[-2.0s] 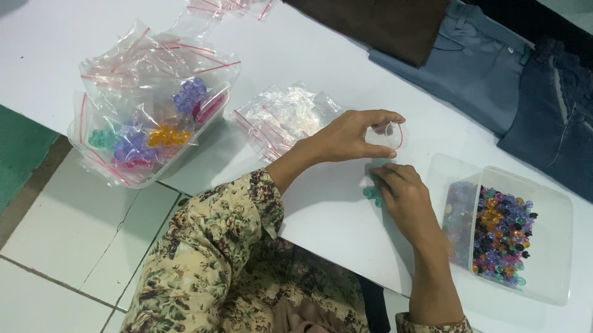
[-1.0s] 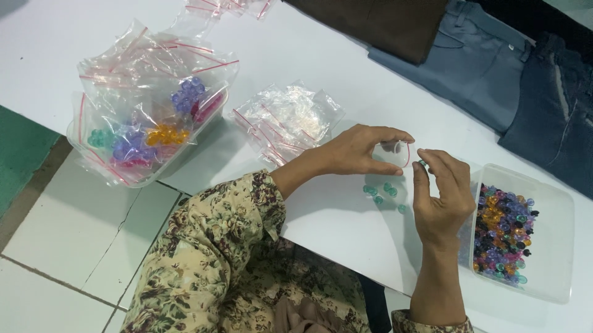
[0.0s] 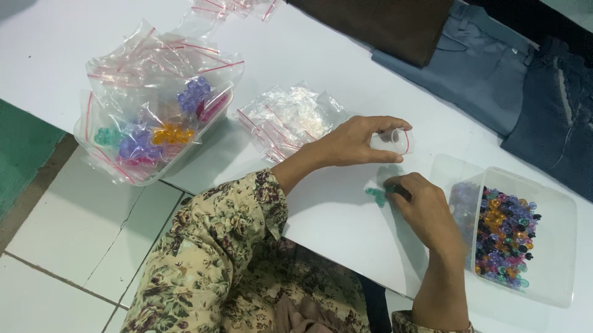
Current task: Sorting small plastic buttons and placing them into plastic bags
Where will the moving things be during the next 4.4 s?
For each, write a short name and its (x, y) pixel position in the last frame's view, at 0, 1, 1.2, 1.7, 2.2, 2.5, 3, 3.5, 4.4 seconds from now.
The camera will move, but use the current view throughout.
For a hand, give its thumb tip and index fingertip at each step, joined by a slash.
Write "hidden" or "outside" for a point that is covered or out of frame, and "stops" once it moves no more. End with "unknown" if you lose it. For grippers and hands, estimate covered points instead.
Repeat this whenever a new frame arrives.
small clear zip bag with red seal: (394, 142) (395, 155) (396, 155) (394, 147) (394, 148) (392, 149) (394, 150) (394, 151) (392, 125)
pair of green plastic buttons: (391, 189) (428, 165) hidden hidden hidden hidden hidden hidden hidden
green plastic button: (381, 201) (381, 201) (381, 201) (381, 201) (351, 215) (438, 151) (422, 151) hidden hidden
left hand: (399, 162)/(406, 126) (402, 177)/(409, 143) (402, 175)/(410, 141) (400, 167)/(405, 132) (398, 170)/(409, 136) (400, 169)/(406, 133) (403, 170)/(409, 134) (403, 172)/(410, 134) (400, 144)/(404, 108)
right hand: (392, 194)/(387, 184) (422, 160)/(427, 151) (422, 163)/(427, 152) (395, 194)/(409, 188) (352, 223)/(351, 212) (437, 150)/(446, 143) (419, 152)/(427, 142) (417, 154)/(426, 141) (402, 158)/(406, 153)

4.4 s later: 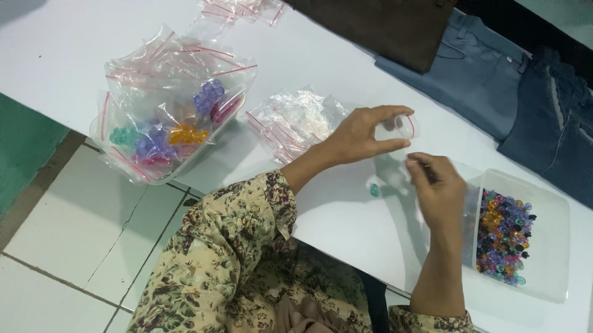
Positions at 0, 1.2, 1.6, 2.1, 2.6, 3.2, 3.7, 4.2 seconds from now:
small clear zip bag with red seal: (398, 128) (402, 151) (402, 152) (406, 155) (398, 162) (425, 144) (430, 144) (430, 151)
pair of green plastic buttons: (374, 190) (430, 160) hidden hidden hidden hidden hidden hidden
left hand: (406, 146)/(409, 111) (409, 170)/(417, 136) (409, 170)/(417, 137) (412, 170)/(423, 146) (423, 158)/(434, 152) (407, 165)/(411, 151) (403, 170)/(402, 162) (407, 169)/(404, 165)
right hand: (407, 160)/(411, 155) (427, 161)/(432, 149) (428, 161)/(435, 149) (442, 159)/(444, 151) (393, 169)/(395, 157) (421, 157)/(426, 147) (420, 155)/(420, 156) (411, 156)/(416, 154)

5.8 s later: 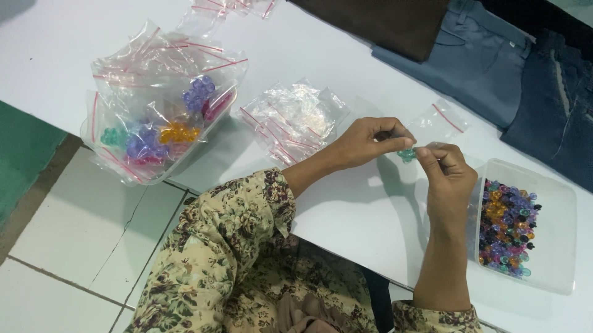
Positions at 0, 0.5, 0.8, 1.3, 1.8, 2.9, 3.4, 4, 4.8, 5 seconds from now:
small clear zip bag with red seal: (429, 131) (430, 132) (439, 128) (433, 134) (424, 141) (413, 149) (415, 146) (414, 147) (404, 154) (402, 155)
right hand: (418, 146)/(418, 157) (403, 153)/(410, 152) (413, 149)/(422, 145) (418, 145)/(420, 146) (420, 145)/(423, 147) (425, 145)/(428, 147) (409, 149)/(416, 149) (401, 153)/(409, 151) (419, 147)/(423, 147) (417, 148)/(421, 146)

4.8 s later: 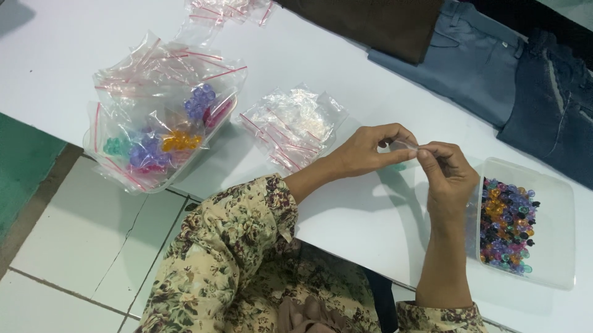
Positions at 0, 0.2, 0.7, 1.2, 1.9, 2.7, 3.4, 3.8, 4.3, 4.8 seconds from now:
small clear zip bag with red seal: (403, 155) (401, 156) (391, 147) (343, 140) (176, 75) (189, 80) (186, 89) stops
left hand: (414, 154)/(417, 146) (411, 147)/(412, 144) (403, 135)/(402, 134) (330, 134)/(334, 128) (122, 55)/(115, 59) (150, 65)/(147, 54) (457, 194)/(467, 197) (484, 191)/(481, 196) (487, 190)/(485, 196) (421, 179)/(425, 175)
right hand: (418, 148)/(422, 148) (416, 149)/(420, 148) (395, 161)/(395, 157) (355, 150)/(355, 146) (170, 70)/(176, 55) (239, 78)/(218, 63) (496, 220)/(489, 205) (526, 206)/(524, 194) (507, 231)/(499, 218) (454, 206)/(452, 192)

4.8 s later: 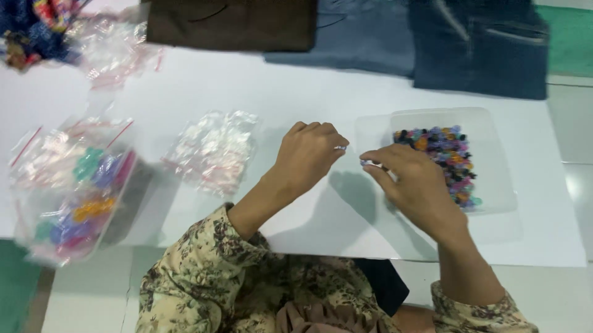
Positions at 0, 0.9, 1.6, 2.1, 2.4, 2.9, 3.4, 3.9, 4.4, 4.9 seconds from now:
purple plastic button: (340, 148) hidden (310, 163) stops
purple plastic button: (369, 163) hidden (320, 162) stops
purple plastic button: hidden hidden hidden hidden (446, 156) (443, 156) (330, 178) (324, 174) (318, 170) (318, 170)
left hand: (338, 152)/(340, 148) (379, 149)/(386, 147) (425, 157)/(426, 166) (425, 162)/(422, 159) (424, 166)/(424, 160) (408, 177)/(409, 165) (304, 182)/(304, 175) (355, 171)/(358, 163) (411, 163)/(415, 178) (423, 170)/(425, 177)
right hand: (365, 168)/(361, 155) (427, 153)/(420, 145) (455, 173)/(447, 180) (458, 168)/(445, 157) (456, 165)/(449, 154) (442, 160)/(448, 151) (324, 181)/(322, 173) (382, 181)/(379, 173) (448, 181)/(434, 176) (451, 170)/(442, 163)

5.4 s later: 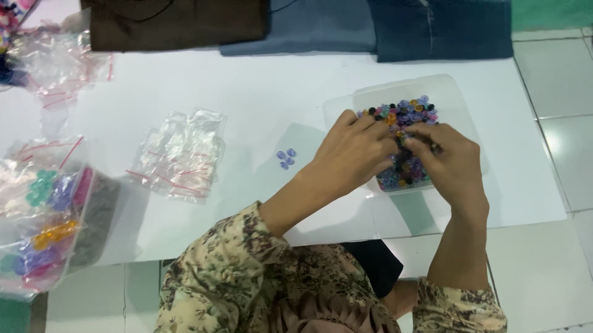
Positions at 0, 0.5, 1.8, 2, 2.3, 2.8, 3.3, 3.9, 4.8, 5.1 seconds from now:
purple plastic button: hidden (306, 187) (288, 175) stops
purple plastic button: hidden hidden hidden hidden hidden (344, 146) (270, 187) (274, 185) hidden hidden
purple plastic button: hidden hidden hidden hidden hidden (392, 133) (292, 185) hidden hidden hidden
left hand: (388, 161)/(386, 148) (284, 187)/(281, 177) (373, 150)/(379, 152) (374, 148)/(379, 151) (374, 146)/(379, 147) (349, 146)/(340, 140) (273, 191)/(272, 184) (356, 158)/(360, 154) (370, 137)/(375, 138) (370, 133)/(376, 135)
right hand: (405, 138)/(408, 129) (300, 192)/(292, 182) (403, 157)/(402, 156) (400, 158)/(401, 159) (406, 152)/(400, 153) (398, 138)/(397, 131) (293, 185)/(290, 180) (399, 149)/(403, 142) (379, 170)/(404, 177) (379, 166)/(392, 165)

